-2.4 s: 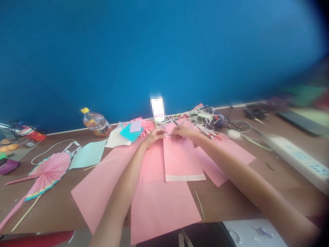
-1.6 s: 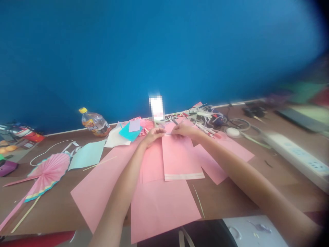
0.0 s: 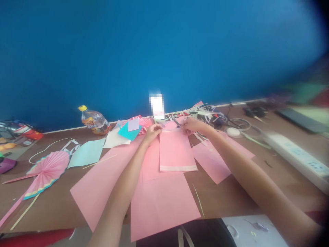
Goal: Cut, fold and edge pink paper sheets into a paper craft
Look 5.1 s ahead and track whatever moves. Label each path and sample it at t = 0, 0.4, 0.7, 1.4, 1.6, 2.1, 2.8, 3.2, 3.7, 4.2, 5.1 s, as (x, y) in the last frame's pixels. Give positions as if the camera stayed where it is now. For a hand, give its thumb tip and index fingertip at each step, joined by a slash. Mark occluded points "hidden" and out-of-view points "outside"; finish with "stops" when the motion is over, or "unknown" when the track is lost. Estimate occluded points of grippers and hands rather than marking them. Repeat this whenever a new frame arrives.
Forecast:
pink paper sheet with pale taped edge: (176, 150) (177, 150) (177, 150) (176, 148) (177, 149) (181, 148) (181, 148) (184, 148) (184, 150) (183, 148) (185, 151)
left hand: (162, 130)/(162, 128) (165, 127)/(167, 127) (166, 129)/(167, 130) (164, 127)/(167, 128) (164, 127)/(167, 128) (166, 128)/(168, 128) (168, 129)/(169, 131) (168, 132)/(171, 129) (171, 133)/(173, 131) (170, 132)/(171, 130) (173, 132)/(173, 134)
right hand: (182, 129)/(184, 132) (180, 128)/(181, 130) (180, 128)/(179, 128) (179, 126)/(181, 129) (180, 126)/(183, 130) (181, 126)/(184, 130) (181, 124)/(182, 129) (181, 125)/(182, 130) (179, 127)/(179, 129) (181, 121)/(182, 125) (177, 125)/(178, 128)

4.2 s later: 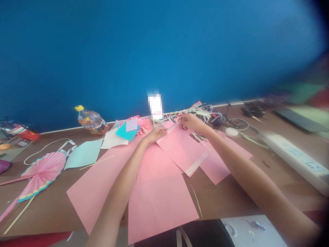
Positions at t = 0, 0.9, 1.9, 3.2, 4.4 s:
pink paper sheet with pale taped edge: (181, 148) (183, 151) (187, 154) (180, 156) (187, 149)
left hand: (168, 133)/(170, 130) (171, 132)/(171, 134) (174, 136)/(174, 136) (169, 133)/(168, 134) (170, 132)/(166, 136)
right hand: (179, 121)/(180, 125) (175, 126)/(176, 128) (175, 126)/(176, 129) (176, 131)/(175, 132) (180, 125)/(179, 126)

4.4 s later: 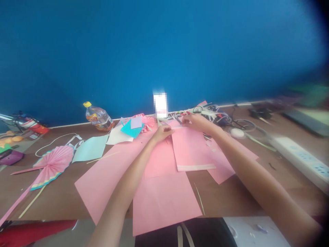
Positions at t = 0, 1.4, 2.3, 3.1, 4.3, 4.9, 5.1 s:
long white tape strip: (179, 128) (179, 133) (179, 134) (179, 133) hidden hidden hidden
left hand: (174, 131)/(170, 135) (176, 134)/(175, 135) (176, 134)/(176, 135) (175, 133)/(174, 134) (170, 126)/(168, 132) (171, 127)/(172, 131) (172, 128)/(172, 131)
right hand: (184, 124)/(184, 125) (177, 129)/(176, 132) (178, 131)/(178, 132) (177, 129)/(175, 131) (175, 134)/(172, 135) (175, 128)/(172, 129) (175, 129)/(172, 131)

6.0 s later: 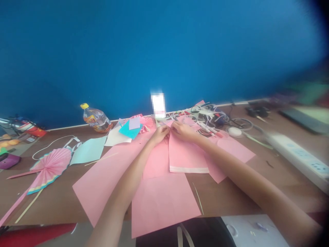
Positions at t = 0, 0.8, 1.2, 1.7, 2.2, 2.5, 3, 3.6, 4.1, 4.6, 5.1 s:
pink paper sheet with pale taped edge: (187, 152) (187, 153) (185, 152) (184, 153) (183, 154) (177, 155) (179, 155) (180, 155) (173, 153) (174, 141) (179, 145)
long white tape strip: hidden hidden hidden hidden hidden hidden hidden hidden hidden (187, 115) (178, 124)
left hand: (171, 128)/(170, 132) (171, 130)/(171, 132) (171, 128)/(170, 131) (171, 128)/(170, 131) (172, 129)/(171, 132) (169, 127)/(168, 130) (170, 128)/(169, 130) (170, 128)/(170, 131) (166, 125)/(166, 129) (157, 124)/(158, 126) (163, 125)/(164, 127)
right hand: (173, 130)/(173, 130) (174, 131)/(174, 131) (174, 130)/(173, 130) (174, 130)/(174, 131) (175, 130)/(174, 131) (176, 129)/(175, 129) (172, 129)/(173, 130) (175, 130)/(173, 129) (177, 127)/(176, 126) (197, 110)/(198, 110) (176, 123)/(175, 121)

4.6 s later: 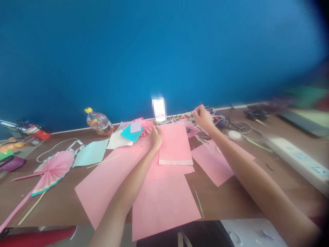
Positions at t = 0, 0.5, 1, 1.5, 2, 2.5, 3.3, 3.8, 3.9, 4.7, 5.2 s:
pink paper sheet with pale taped edge: (174, 143) (179, 148) (177, 155) (207, 140) (202, 141) (199, 145) (190, 156) (192, 165) stops
long white tape strip: (187, 119) (178, 127) (183, 127) (203, 115) (185, 117) (189, 113) (188, 115) hidden hidden hidden hidden
short white tape strip: hidden hidden hidden hidden hidden hidden hidden (164, 131) (165, 131) (165, 129) (171, 128)
left hand: (158, 127)/(159, 129) (164, 128)/(165, 130) (167, 130)/(166, 133) (168, 132)/(169, 133) (176, 137)/(171, 125) (177, 138)/(176, 135) (174, 142)/(173, 142) (163, 130)/(166, 129) (164, 131)/(167, 130) (165, 128)/(166, 129) (169, 127)/(169, 129)
right hand: (197, 113)/(197, 113) (176, 126)/(175, 124) (184, 119)/(182, 121) (205, 109)/(203, 112) (185, 111)/(186, 115) (192, 99)/(192, 104) (188, 119)/(186, 115) (184, 140)/(178, 138) (182, 140)/(178, 138) (176, 133)/(173, 133) (173, 129)/(174, 130)

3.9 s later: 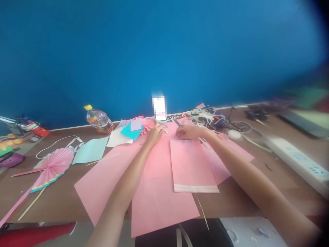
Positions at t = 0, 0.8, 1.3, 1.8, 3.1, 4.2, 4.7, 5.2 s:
pink paper sheet with pale taped edge: (191, 164) (191, 164) (191, 164) (191, 164) (191, 164) (191, 164) (183, 143) (187, 150)
short white tape strip: (164, 130) (164, 128) (171, 126) (172, 126) (173, 129) (178, 127) (176, 123) (172, 129)
left hand: (164, 129)/(167, 128) (165, 126)/(166, 127) (169, 126)/(169, 127) (172, 127)/(171, 128) (174, 131)/(171, 128) (173, 148)/(170, 142) (171, 132)/(171, 126) (173, 132)/(175, 128)
right hand: (182, 139)/(178, 136) (176, 132)/(173, 132) (173, 127)/(174, 129) (173, 127)/(175, 130) (177, 132)/(179, 135) (181, 128)/(181, 131) (178, 124)/(179, 127) (174, 129)/(177, 132)

